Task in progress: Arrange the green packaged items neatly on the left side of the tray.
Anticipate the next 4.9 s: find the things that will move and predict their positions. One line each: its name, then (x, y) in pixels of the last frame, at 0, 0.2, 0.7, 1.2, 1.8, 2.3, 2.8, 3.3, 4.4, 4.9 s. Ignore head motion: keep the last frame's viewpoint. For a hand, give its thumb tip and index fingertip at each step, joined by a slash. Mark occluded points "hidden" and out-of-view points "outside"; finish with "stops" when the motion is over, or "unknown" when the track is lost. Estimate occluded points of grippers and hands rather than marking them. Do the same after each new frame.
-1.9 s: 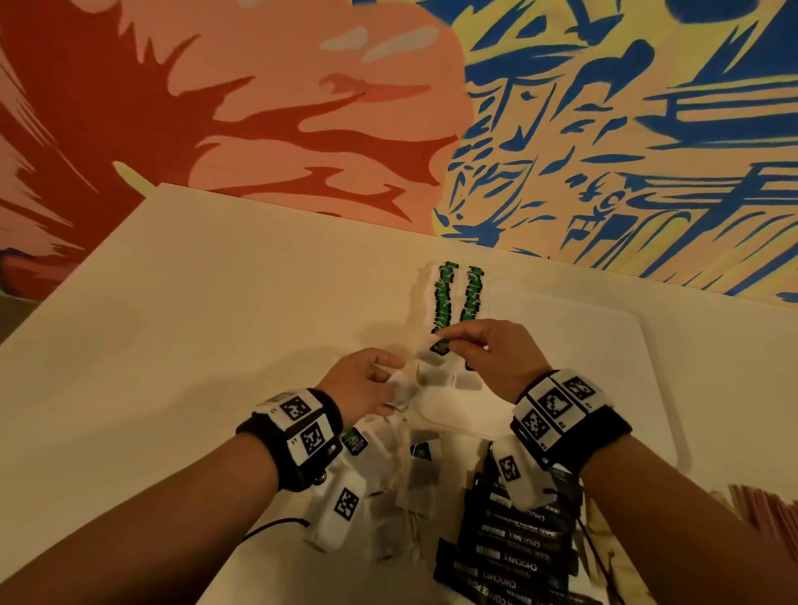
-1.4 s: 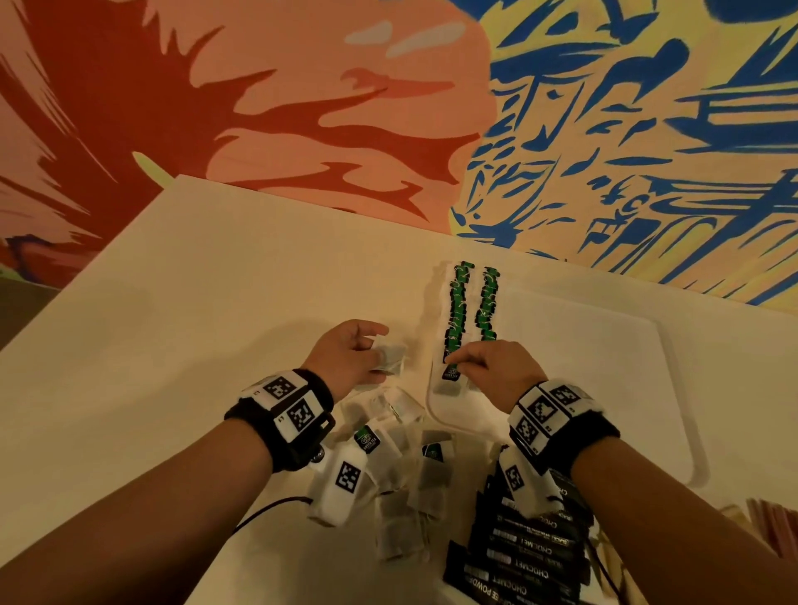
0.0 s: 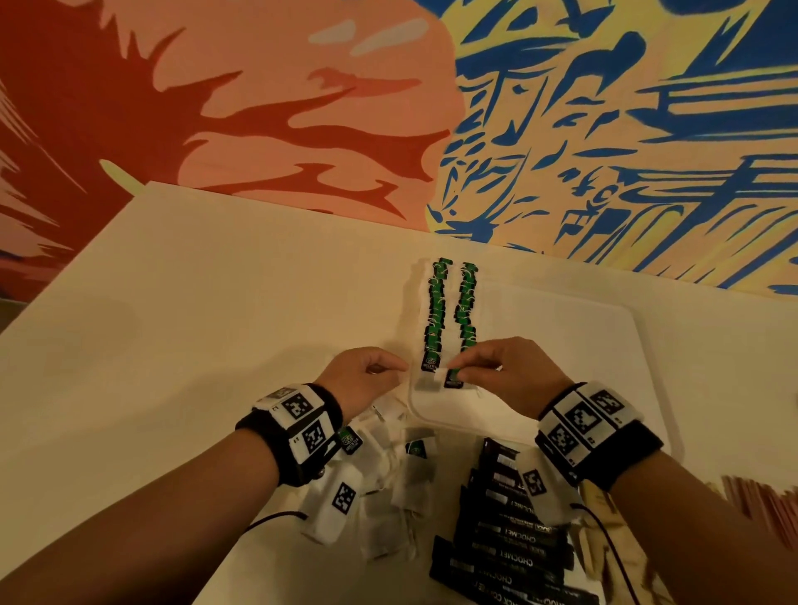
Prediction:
green-label tea bag: (418, 457) (418, 457) (418, 457) (416, 467) (403, 456) (417, 426) (402, 391) (405, 393) (462, 387) (464, 379)
green-label tea bag: (355, 447) (355, 447) (355, 447) (355, 447) (363, 440) (351, 408) (361, 387) (372, 364) (332, 373) (345, 370)
left hand: (402, 372)/(409, 367) (389, 368)/(396, 360) (380, 371)/(387, 360) (341, 498)/(316, 403) (368, 462)/(369, 428) (368, 422)/(356, 408) (395, 407)/(401, 380) (381, 365)/(385, 373) (362, 380)/(360, 371) (376, 381)/(374, 371)
right hand: (459, 371)/(447, 366) (468, 371)/(459, 369) (473, 355)/(470, 344) (400, 502)/(405, 433) (390, 471)/(395, 452) (408, 426)/(402, 411) (390, 399)/(405, 359) (381, 409)/(389, 372) (470, 368)/(449, 369) (477, 360)/(458, 356)

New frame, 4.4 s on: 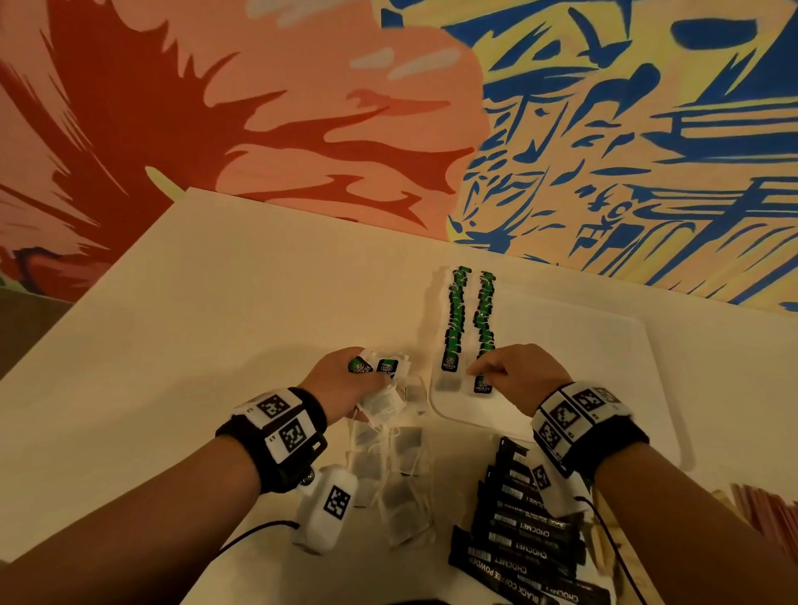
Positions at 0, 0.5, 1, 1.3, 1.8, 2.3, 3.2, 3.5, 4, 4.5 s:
green-label tea bag: (362, 368) (374, 365) (392, 372) (393, 374) (408, 390) (428, 410) (413, 391) (420, 388) (390, 376) (372, 372)
green-label tea bag: (388, 369) (402, 367) (418, 380) (436, 375) (464, 382) (475, 418) (452, 388) (467, 397) (476, 371) (451, 383)
left hand: (390, 375)/(388, 366) (403, 377)/(401, 368) (420, 389)/(420, 373) (422, 392)/(422, 372) (444, 396)/(436, 389) (462, 417)/(459, 396) (448, 399)/(442, 387) (452, 400)/(448, 391) (406, 386)/(419, 371) (391, 386)/(398, 356)
right hand: (489, 369)/(469, 369) (496, 362)/(477, 358) (427, 384)/(423, 353) (445, 376)/(432, 359) (455, 372)/(453, 377) (472, 400)/(456, 395) (450, 393)/(453, 391) (457, 385)/(458, 366) (480, 361)/(458, 350) (457, 366)/(435, 355)

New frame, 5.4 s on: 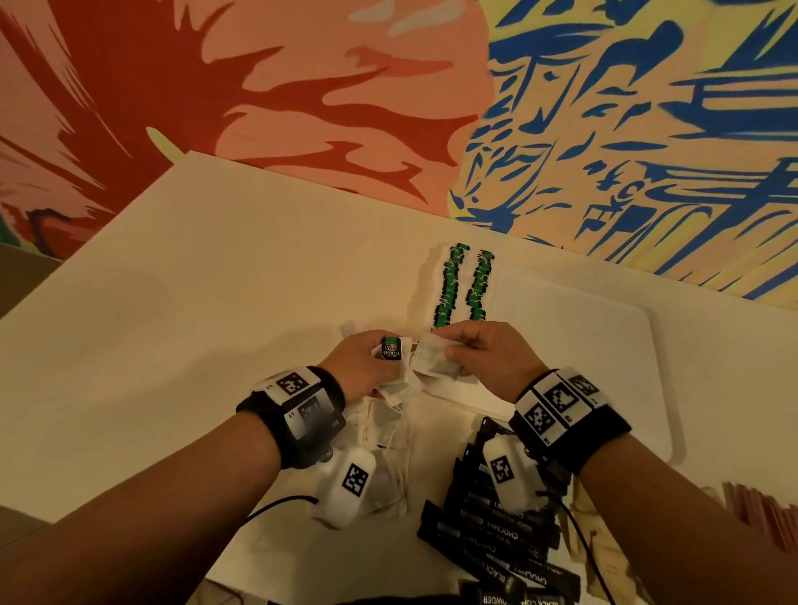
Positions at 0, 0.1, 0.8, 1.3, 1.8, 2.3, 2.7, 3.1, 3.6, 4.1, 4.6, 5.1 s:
green-label tea bag: (391, 351) (398, 351) (400, 349) (418, 350) (469, 358) (470, 367) stops
green-label tea bag: hidden hidden hidden hidden (395, 346) (403, 342) (424, 356) (438, 349) (434, 367) (436, 354) stops
green-label tea bag: hidden hidden hidden hidden (395, 371) (395, 373) (412, 389) (403, 392) (380, 345) (403, 356) (443, 345) (458, 385)
left hand: (404, 370)/(412, 349) (413, 370)/(418, 356) (419, 359)/(417, 350) (442, 356)/(436, 345) (396, 342)/(404, 340) (407, 345)/(411, 339) (428, 359)/(423, 353) (415, 369)/(416, 355) (365, 344)/(377, 319) (388, 352)/(398, 333) (436, 362)/(445, 361) (428, 368)/(420, 348)
right hand: (447, 349)/(430, 335) (449, 348)/(434, 337) (464, 346)/(446, 322) (435, 337)/(439, 327) (475, 344)/(461, 338) (478, 354)/(467, 348) (456, 331)/(451, 330) (449, 333)/(442, 328) (440, 353)/(431, 351) (431, 352)/(419, 324) (455, 329)/(446, 320) (463, 383)/(457, 372)

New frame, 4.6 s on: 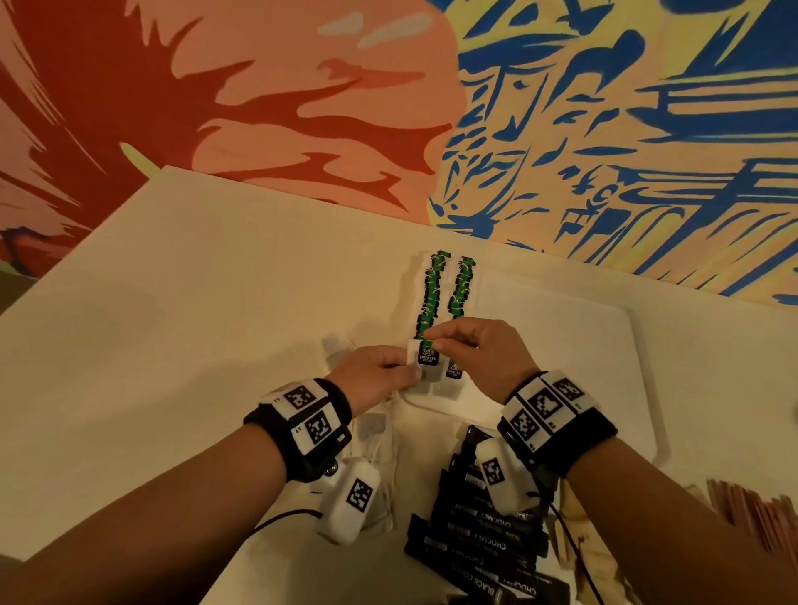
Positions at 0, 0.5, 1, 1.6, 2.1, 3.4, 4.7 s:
green-label tea bag: (424, 355) (442, 394) (452, 378) (453, 368) (452, 370) (452, 370) hidden
green-label tea bag: hidden hidden hidden hidden hidden (390, 438) (391, 386)
left hand: (418, 373)/(426, 372) (411, 378)/(402, 359) (419, 381)/(400, 333) (424, 371)/(408, 321) (356, 370)/(350, 335) (386, 476)/(373, 417) (407, 395)/(395, 395)
right hand: (435, 339)/(426, 331) (447, 392)/(440, 381) (442, 400)/(474, 344) (441, 382)/(454, 341) (438, 387)/(446, 353) (394, 443)/(384, 428) (404, 391)/(394, 384)

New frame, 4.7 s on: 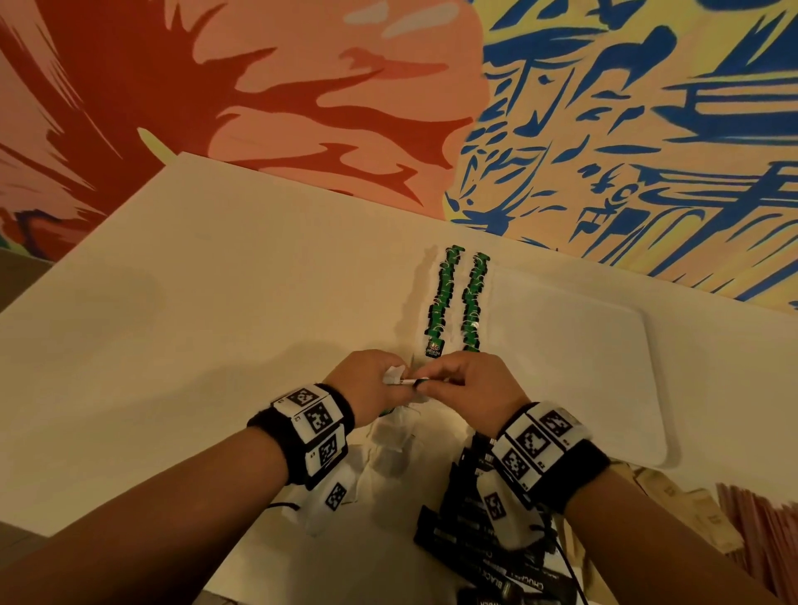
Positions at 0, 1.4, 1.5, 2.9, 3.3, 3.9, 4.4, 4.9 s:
green-label tea bag: (405, 378) (412, 379) (420, 382) (441, 361) (464, 380) stops
green-label tea bag: hidden hidden hidden hidden (389, 357) (404, 364) (429, 366) (434, 360)
left hand: (421, 388)/(408, 387) (404, 378)/(408, 336) (415, 378)/(417, 335) (446, 374)/(443, 368) (405, 364)/(416, 358) (406, 383)/(415, 352) (445, 393)/(443, 348) (431, 352)/(435, 375)
right hand: (418, 384)/(409, 377) (407, 375)/(409, 346) (417, 375)/(415, 345) (454, 356)/(443, 326) (474, 367)/(454, 347) (476, 358)/(466, 340) (431, 365)/(434, 360) (447, 365)/(431, 345)

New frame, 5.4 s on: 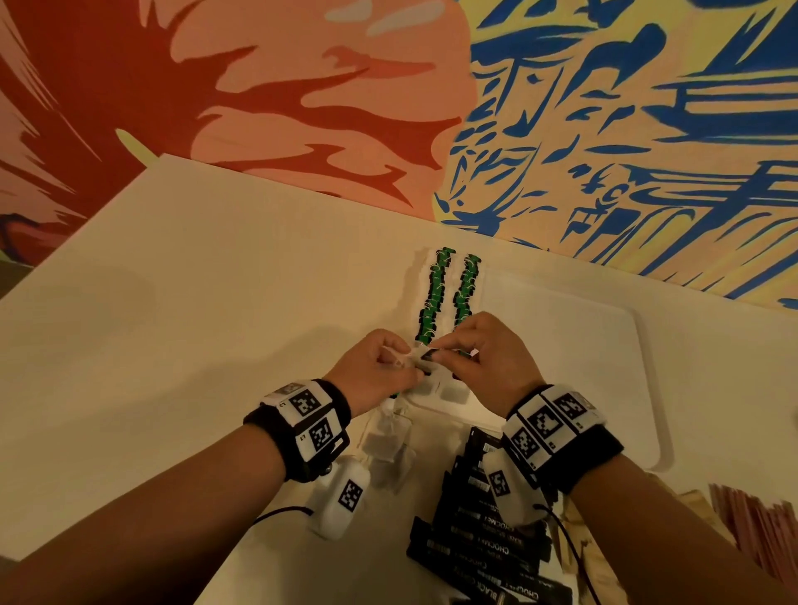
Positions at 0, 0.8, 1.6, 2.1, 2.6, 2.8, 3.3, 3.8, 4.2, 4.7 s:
green-label tea bag: (425, 359) (458, 388) (455, 393) (455, 393) (455, 393) (455, 393) (455, 393) (457, 387) (460, 378) (459, 372)
green-label tea bag: (393, 399) (390, 388) (409, 378) (415, 397) (408, 391) (411, 374) (427, 385) (428, 381) (424, 375) (424, 368)
left hand: (423, 366)/(413, 352) (389, 365)/(401, 347) (419, 355)/(422, 341) (391, 379)/(404, 367) (407, 413)/(405, 380) (420, 384)/(410, 385) (409, 379)/(404, 381) (433, 394)/(410, 375) (430, 399)/(402, 348) (431, 386)/(406, 326)
right hand: (433, 351)/(429, 345) (466, 372)/(451, 368) (435, 358)/(429, 355) (447, 408)/(415, 384) (409, 388)/(402, 380) (411, 368)/(401, 358) (449, 365)/(445, 351) (447, 408)/(480, 354) (447, 394)/(471, 356) (444, 383)/(472, 350)

